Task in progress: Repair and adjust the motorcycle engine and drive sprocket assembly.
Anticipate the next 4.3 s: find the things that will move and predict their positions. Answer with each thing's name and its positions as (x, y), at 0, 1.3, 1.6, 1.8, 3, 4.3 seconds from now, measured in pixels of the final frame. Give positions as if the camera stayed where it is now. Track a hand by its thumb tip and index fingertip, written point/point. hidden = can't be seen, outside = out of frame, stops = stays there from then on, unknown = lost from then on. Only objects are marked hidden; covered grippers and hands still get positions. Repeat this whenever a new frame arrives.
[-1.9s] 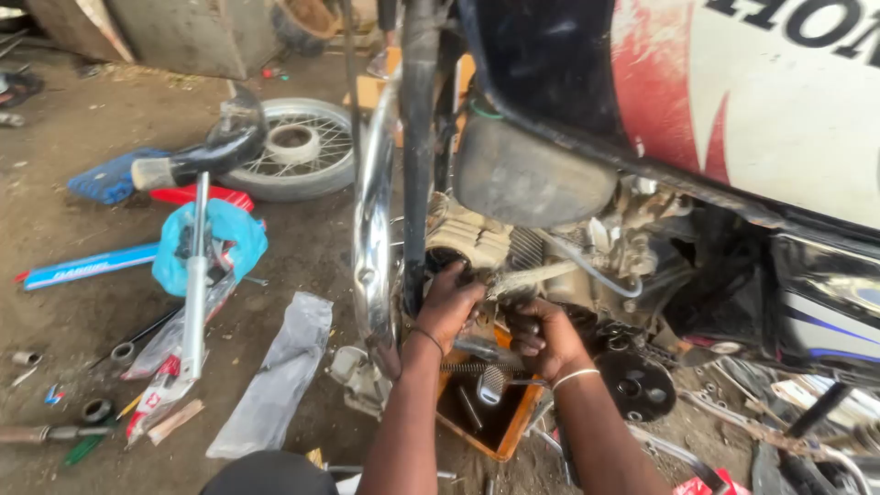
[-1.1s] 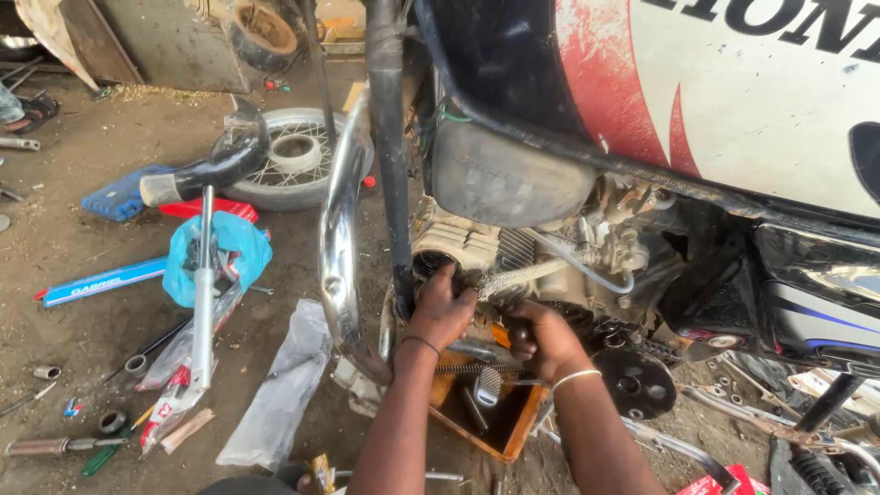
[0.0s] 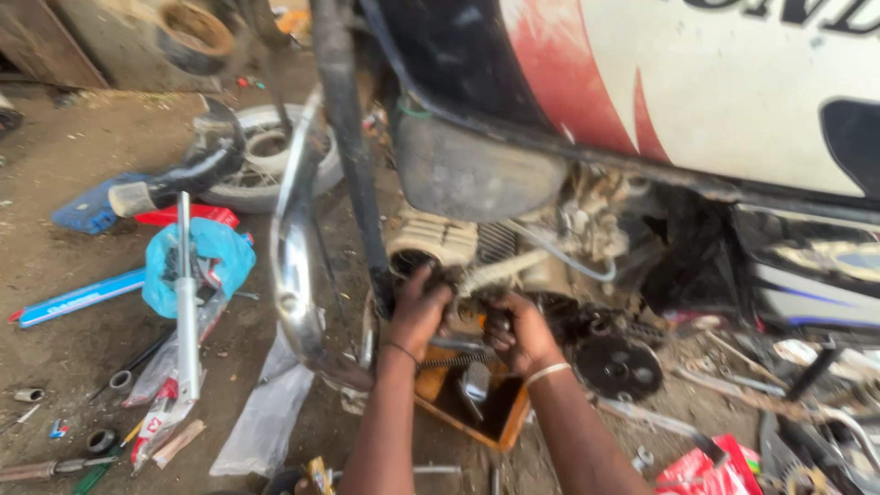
left hand: (450, 298)/(437, 270) (454, 298)/(428, 267) (449, 303)/(434, 274) (449, 308)/(422, 279) (519, 435)/(537, 396) outside
right hand: (497, 298)/(501, 305) (499, 295)/(504, 299) (494, 290)/(504, 306) (493, 292)/(502, 307) (483, 311)/(484, 298) (508, 311)/(521, 312)

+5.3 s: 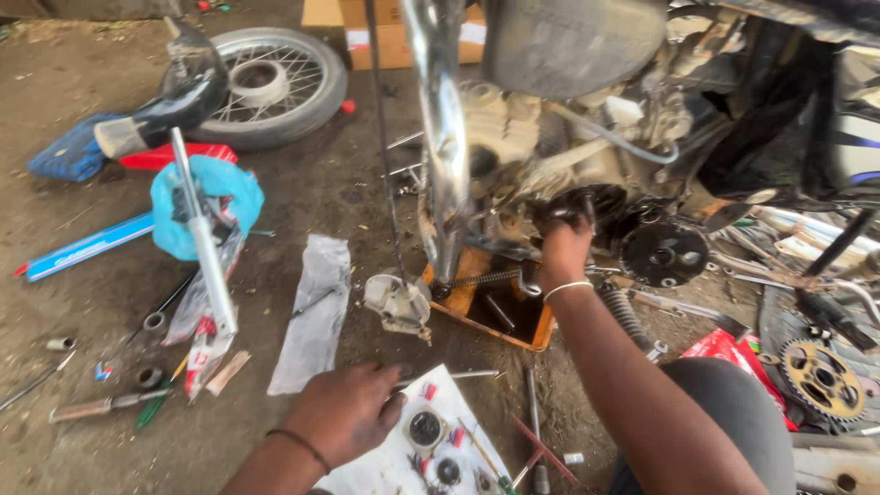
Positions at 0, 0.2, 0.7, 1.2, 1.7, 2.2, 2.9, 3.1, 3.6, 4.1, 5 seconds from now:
left hand: (399, 404)/(392, 387) (398, 394)/(394, 363) (424, 371)/(419, 348) (518, 208)/(490, 180) (519, 269)/(495, 253) (389, 212)/(384, 182) (432, 228)/(428, 226) (505, 183)/(515, 163) (483, 141)/(491, 120) stops
right hand: (545, 217)/(552, 202) (555, 220)/(563, 207) (551, 211)/(557, 201) (550, 208)/(552, 200) (543, 214)/(551, 205) (544, 213)/(571, 210) (534, 212)/(577, 217) (533, 210)/(570, 214) (544, 206)/(578, 215) (558, 206)/(558, 210) (559, 197)/(541, 191)

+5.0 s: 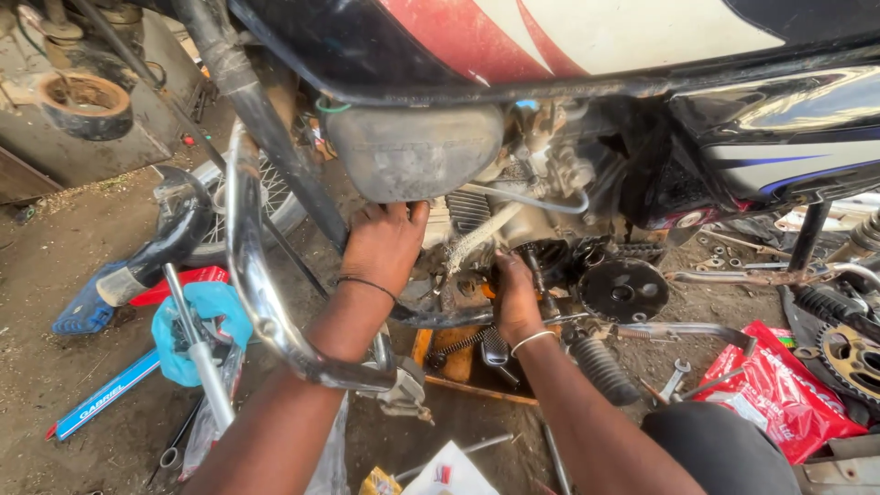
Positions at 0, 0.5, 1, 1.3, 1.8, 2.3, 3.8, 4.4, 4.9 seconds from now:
left hand: (399, 228)/(404, 214) (403, 247)/(407, 219) (411, 235)/(411, 213) (408, 233)/(409, 205) (408, 228)/(409, 214) (404, 230)/(405, 214) (406, 229)/(407, 205) (406, 228)/(406, 207) (402, 257)/(404, 234)
right hand: (502, 254)/(490, 249) (497, 256)/(533, 262) (494, 271)/(531, 265) (509, 269)/(534, 264) (503, 270)/(533, 260) (515, 253)/(524, 247) (513, 256)/(534, 260) (517, 256)/(526, 254) (517, 261)/(539, 258)

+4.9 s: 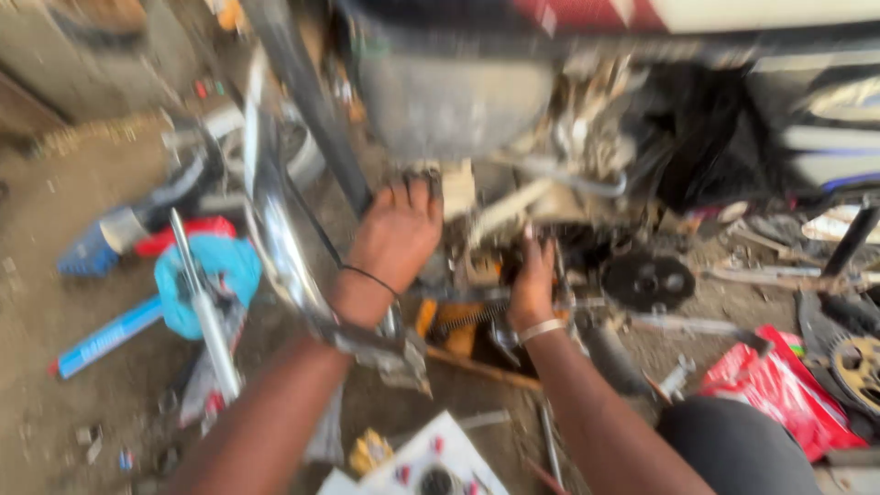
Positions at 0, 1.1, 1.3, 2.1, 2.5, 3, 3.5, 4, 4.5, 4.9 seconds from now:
round black engine flywheel rotor: (553, 252) (537, 253) (531, 230) (535, 230) (536, 232) (535, 235) (529, 250) (538, 237) (523, 241) (531, 242)
right hand: (529, 236)/(549, 236) (517, 228)/(540, 224) (508, 209)/(545, 222) (513, 217)/(524, 218) (514, 221)/(518, 216) (516, 216)/(520, 216) (545, 212)/(520, 205) (540, 219)/(542, 221) (554, 214)/(523, 227) (542, 221)/(526, 230)

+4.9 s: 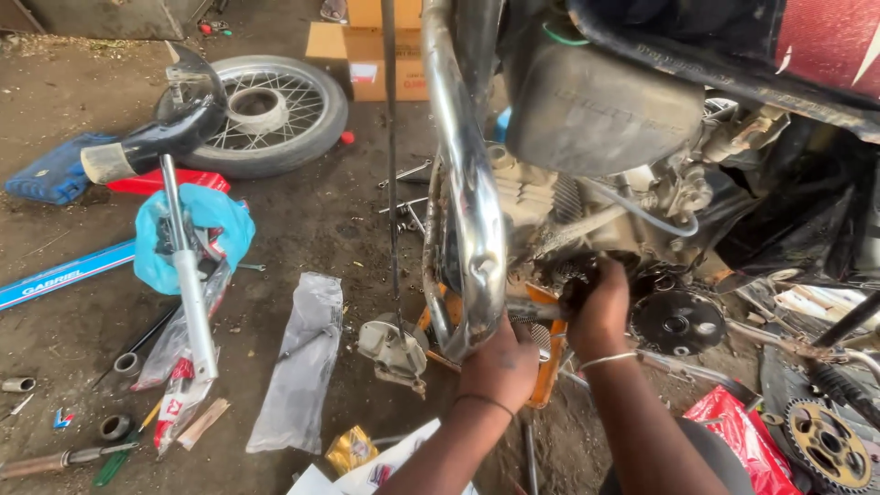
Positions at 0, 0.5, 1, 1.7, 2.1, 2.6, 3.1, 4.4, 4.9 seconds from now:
left hand: (525, 333)/(495, 308) (523, 332)/(510, 320) (525, 341)/(512, 342) (522, 330)/(499, 310) (515, 337)/(507, 348) (522, 331)/(501, 313) (521, 328)/(501, 311) (524, 335)/(517, 348) (524, 328)/(516, 332)
right hand: (605, 257)/(586, 263) (602, 261)/(587, 270) (626, 259)/(594, 262) (602, 260)/(586, 268) (612, 250)/(589, 260) (596, 264)/(579, 267) (612, 251)/(579, 241) (612, 254)/(593, 255) (612, 253)/(594, 259)

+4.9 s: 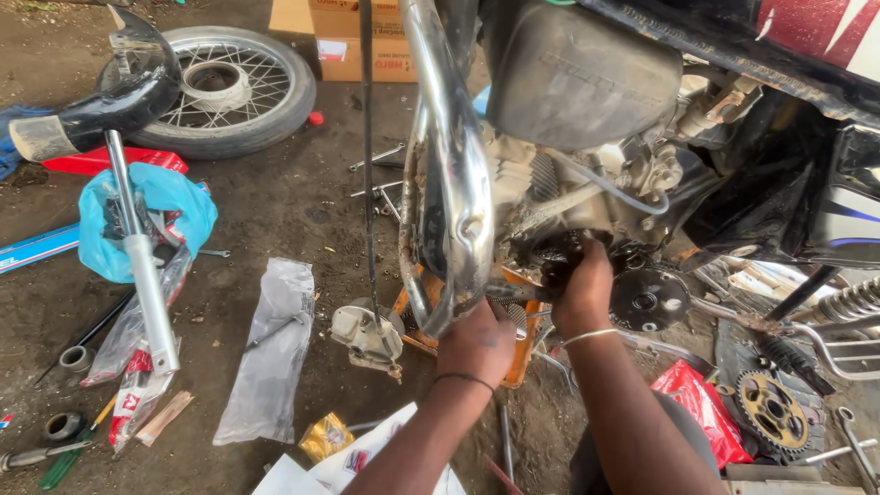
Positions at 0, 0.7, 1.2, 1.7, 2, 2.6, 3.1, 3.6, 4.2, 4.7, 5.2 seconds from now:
thin screwdriver with yellowish shaft: hidden hidden hidden hidden hidden hidden (481, 258) (479, 248) (481, 252) (411, 406) (389, 230)
left hand: (502, 308)/(493, 312) (506, 321)/(492, 315) (501, 312)/(486, 297) (510, 311)/(481, 298) (505, 301)/(500, 312) (506, 310)/(488, 298) (504, 317)/(489, 299) (505, 299)/(489, 282) (502, 306)/(476, 273) (375, 468)/(379, 435) (362, 245)/(361, 238)
right hand: (586, 235)/(569, 241) (586, 235)/(565, 236) (585, 238)/(567, 242) (591, 230)/(562, 236) (589, 228)/(569, 234) (584, 229)/(565, 232) (586, 231)/(565, 231) (613, 225)/(574, 230) (567, 233)/(545, 229) (557, 233)/(535, 235) (553, 234)/(534, 241)

